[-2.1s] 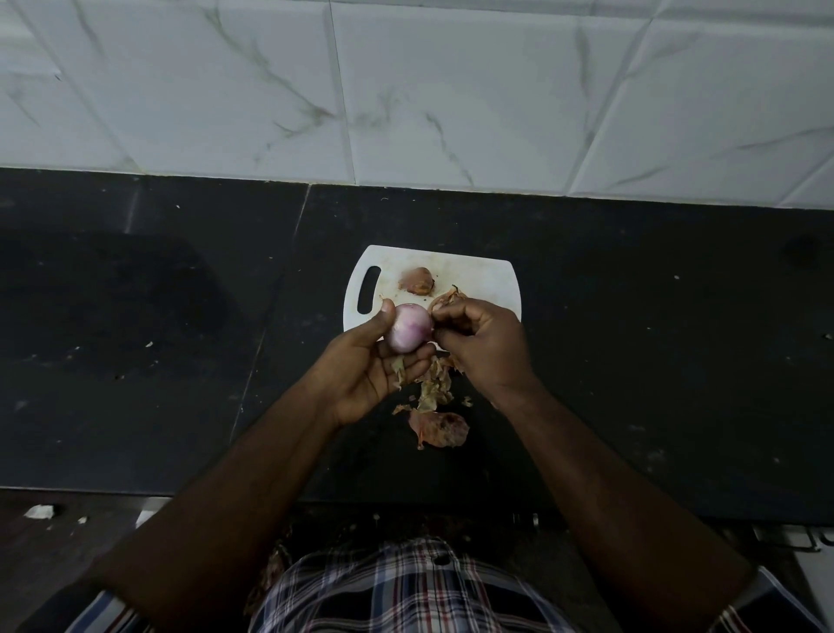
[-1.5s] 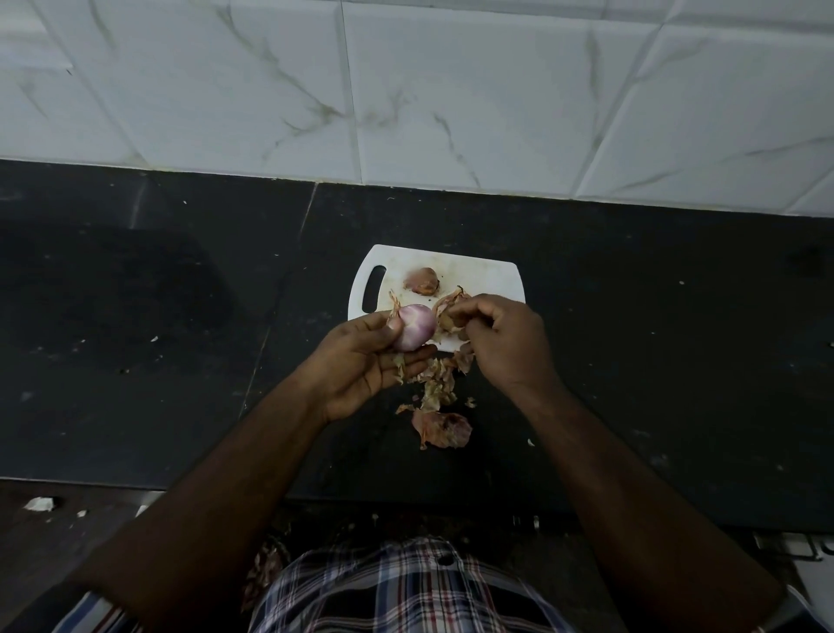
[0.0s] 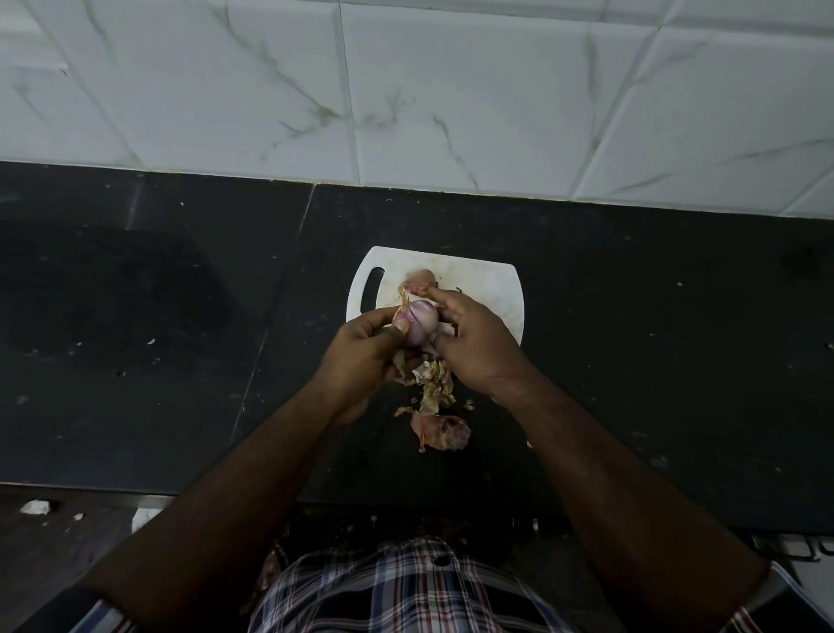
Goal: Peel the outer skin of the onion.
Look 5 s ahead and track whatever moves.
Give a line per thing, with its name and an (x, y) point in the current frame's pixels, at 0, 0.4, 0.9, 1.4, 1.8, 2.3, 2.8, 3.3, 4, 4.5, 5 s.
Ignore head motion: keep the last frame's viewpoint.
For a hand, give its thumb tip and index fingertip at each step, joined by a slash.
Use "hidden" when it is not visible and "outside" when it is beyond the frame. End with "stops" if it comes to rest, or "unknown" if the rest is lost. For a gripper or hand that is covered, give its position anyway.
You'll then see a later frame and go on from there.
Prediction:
pale pink and white onion: (416, 321) (408, 326) (413, 335) (415, 338) (414, 341) (420, 346) (425, 339) (417, 345) (402, 337) (407, 335) (420, 336)
left hand: (405, 322)/(421, 318) (401, 325)/(417, 328) (407, 340)/(419, 328) (411, 340)/(423, 329) (413, 346)/(420, 331) (423, 356)/(425, 336) (419, 341)/(421, 325) (423, 359)/(422, 324) (402, 344)/(412, 311) (408, 342)/(414, 312) (425, 350)/(427, 316)
right hand: (432, 333)/(424, 286) (439, 339)/(440, 303) (422, 354)/(426, 309) (430, 341)/(424, 313) (433, 346)/(424, 313) (432, 335)/(425, 320) (437, 322)/(440, 307) (426, 340)/(436, 302) (443, 345)/(443, 332) (415, 343)/(427, 324) (417, 338)/(433, 321)

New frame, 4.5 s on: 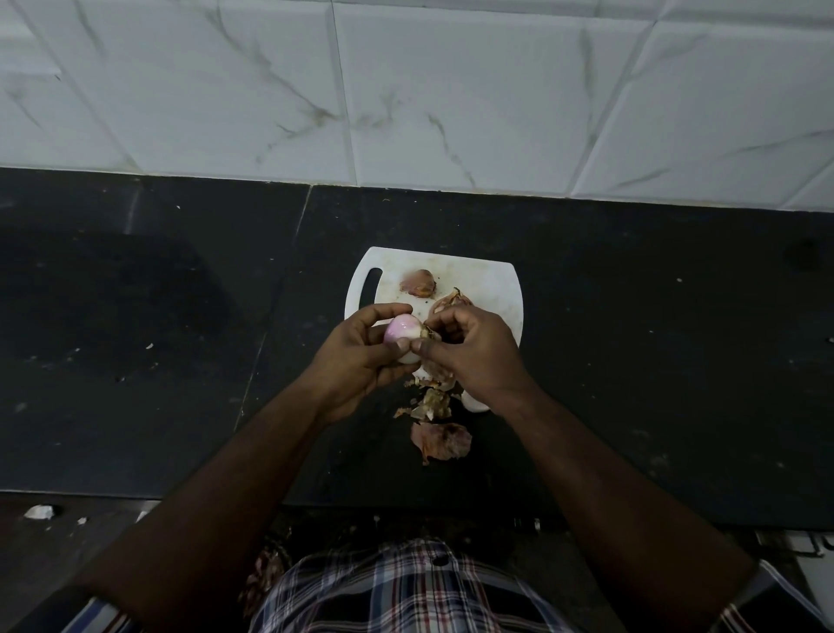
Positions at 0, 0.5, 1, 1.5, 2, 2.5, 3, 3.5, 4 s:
pale pink and white onion: (405, 337) (418, 338) (414, 342) (410, 338) (404, 341) (390, 347) (387, 343) (398, 347) (407, 348)
left hand: (406, 344)/(412, 314) (423, 351)/(425, 317) (417, 354)/(424, 323) (412, 337)/(413, 316) (404, 337)/(414, 323) (387, 340)/(407, 331) (385, 329)/(410, 337) (393, 315)/(413, 338) (404, 332)/(424, 336)
right hand: (413, 344)/(425, 325) (415, 339)/(431, 322) (426, 335)/(427, 327) (420, 356)/(423, 322) (430, 349)/(428, 325) (450, 338)/(441, 328) (450, 380)/(426, 354) (409, 343)/(401, 323) (414, 349)/(414, 331)

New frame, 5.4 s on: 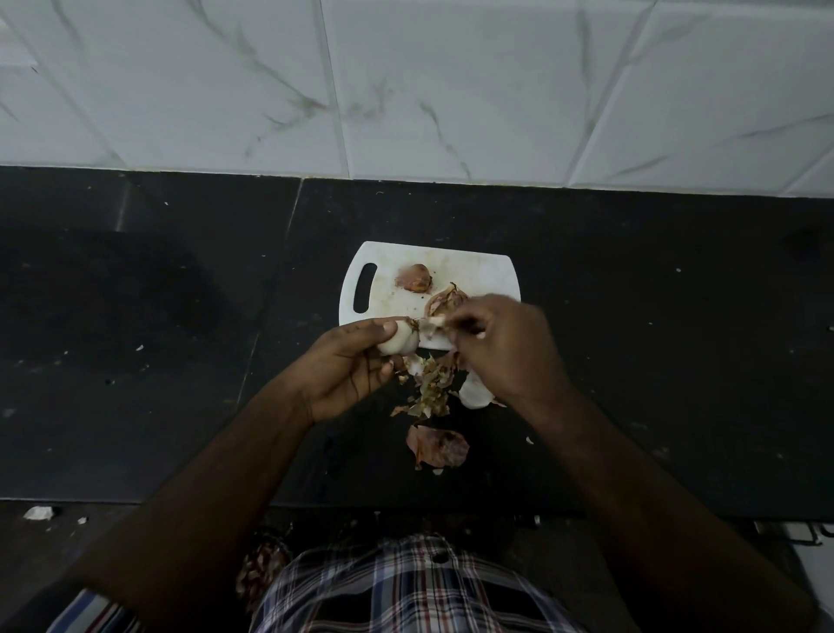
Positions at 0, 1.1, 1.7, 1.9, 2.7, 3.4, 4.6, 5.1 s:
pale pink and white onion: (397, 337) (411, 329) (407, 331) (412, 336) (420, 326) (411, 317) (386, 330) (390, 335)
left hand: (395, 327)/(412, 328) (401, 303)/(424, 324) (394, 299)/(421, 326) (408, 325)/(426, 331) (407, 353)/(425, 320) (375, 260)/(415, 296) (355, 276)/(391, 319) (384, 284)/(407, 329)
right hand: (450, 340)/(439, 320) (423, 328)/(416, 307) (457, 327)/(439, 318) (431, 331)/(430, 322) (450, 298)/(438, 288) (440, 279)/(427, 271) (410, 336)/(405, 308) (413, 333)/(418, 325)

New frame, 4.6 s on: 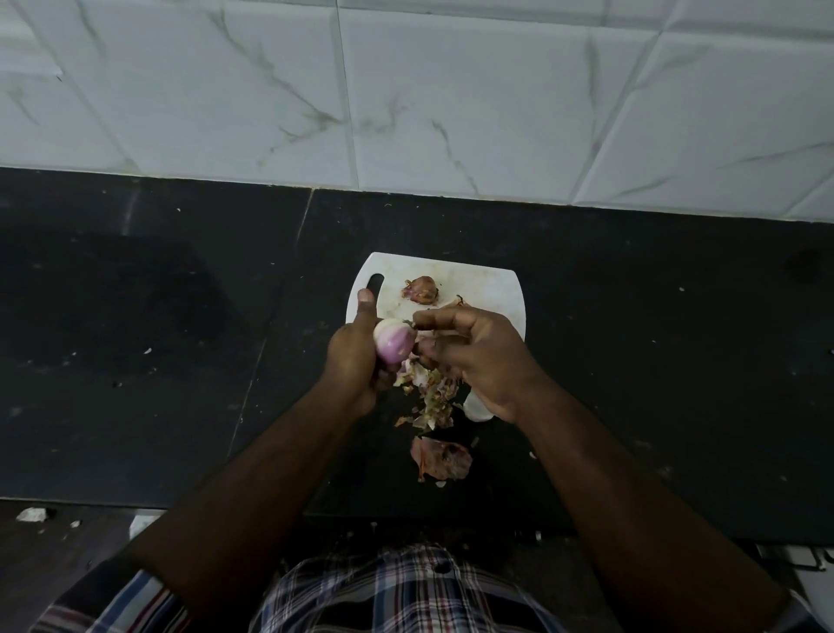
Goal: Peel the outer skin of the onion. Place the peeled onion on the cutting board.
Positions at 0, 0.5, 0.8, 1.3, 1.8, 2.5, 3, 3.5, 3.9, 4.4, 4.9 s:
pale pink and white onion: (394, 341) (398, 346) (401, 345) (389, 337) (385, 311) (443, 296) (478, 288) stops
large brown-skinned purple onion: (454, 319) (454, 319) (454, 319) (454, 319) (454, 319) (489, 317) (497, 319) (444, 346) (424, 356) (407, 351) (400, 357)
left hand: (366, 287)/(399, 330) (394, 296)/(415, 341) (396, 287)/(419, 325) (378, 291)/(398, 324) (395, 307)/(385, 300) (483, 295)/(474, 267) (484, 273)/(485, 263) (442, 351)/(448, 327) (431, 359)/(432, 328) (403, 354)/(411, 321) (411, 363)/(414, 331)
right hand: (419, 348)/(414, 320) (422, 345)/(427, 337) (439, 328)/(435, 321) (447, 377)/(429, 366) (460, 335)/(476, 294) (461, 338)/(494, 302) (464, 338)/(498, 303) (449, 336)/(449, 318) (444, 329)/(436, 329) (456, 379)/(452, 355) (423, 343)/(417, 332)

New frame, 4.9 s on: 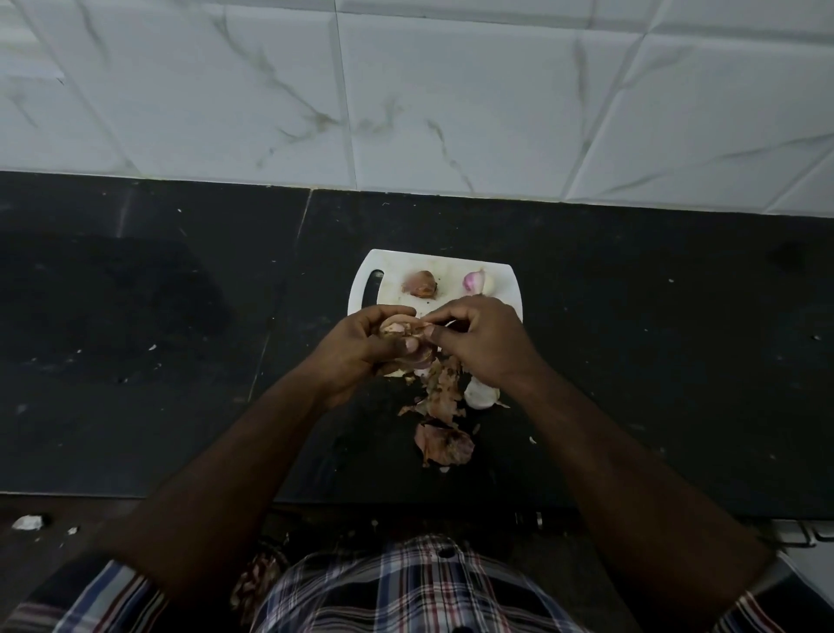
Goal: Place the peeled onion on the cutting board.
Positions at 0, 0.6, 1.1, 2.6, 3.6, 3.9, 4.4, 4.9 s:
large brown-skinned purple onion: (405, 341) (406, 332) (419, 323) (411, 290) (411, 307) (416, 313) (403, 322) (394, 318)
left hand: (415, 349)/(416, 320) (412, 332)/(417, 302) (425, 329)/(434, 301) (445, 319)/(412, 269) (433, 338)/(412, 285) (427, 345)/(419, 297) (403, 328)/(412, 302) (390, 297)/(423, 316)
right hand: (426, 330)/(419, 320) (456, 357)/(444, 343) (430, 315)/(434, 311) (439, 288)/(432, 279) (431, 301)/(432, 291) (448, 296)/(440, 283) (454, 354)/(446, 358) (434, 314)/(424, 308)

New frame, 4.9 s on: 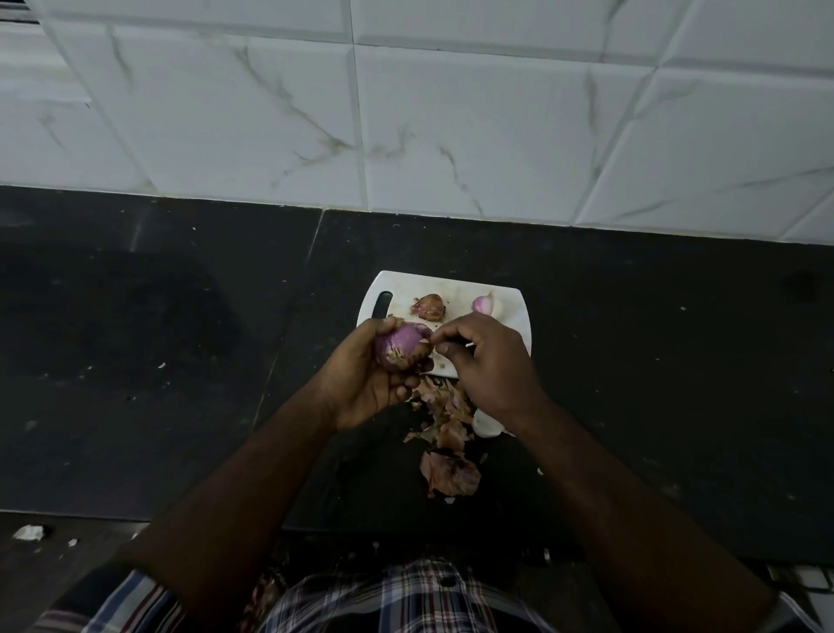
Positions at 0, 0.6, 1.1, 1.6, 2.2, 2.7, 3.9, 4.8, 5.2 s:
large brown-skinned purple onion: (403, 346) (393, 339) (402, 344) (414, 347) (417, 342) (420, 340) (418, 349) stops
left hand: (399, 325)/(431, 343) (383, 317)/(416, 333) (396, 310)/(428, 329) (409, 308)/(430, 335) (411, 307)/(434, 336) (411, 304)/(437, 332) (417, 342)/(430, 327) (427, 353)/(426, 329) (423, 353)/(425, 330)
right hand: (443, 343)/(432, 336) (456, 383)/(443, 362) (397, 351)/(411, 319) (398, 351)/(423, 341) (422, 336)/(426, 333) (454, 320)/(448, 320) (427, 348)/(424, 335) (446, 338)/(437, 319) (467, 343)/(460, 329)

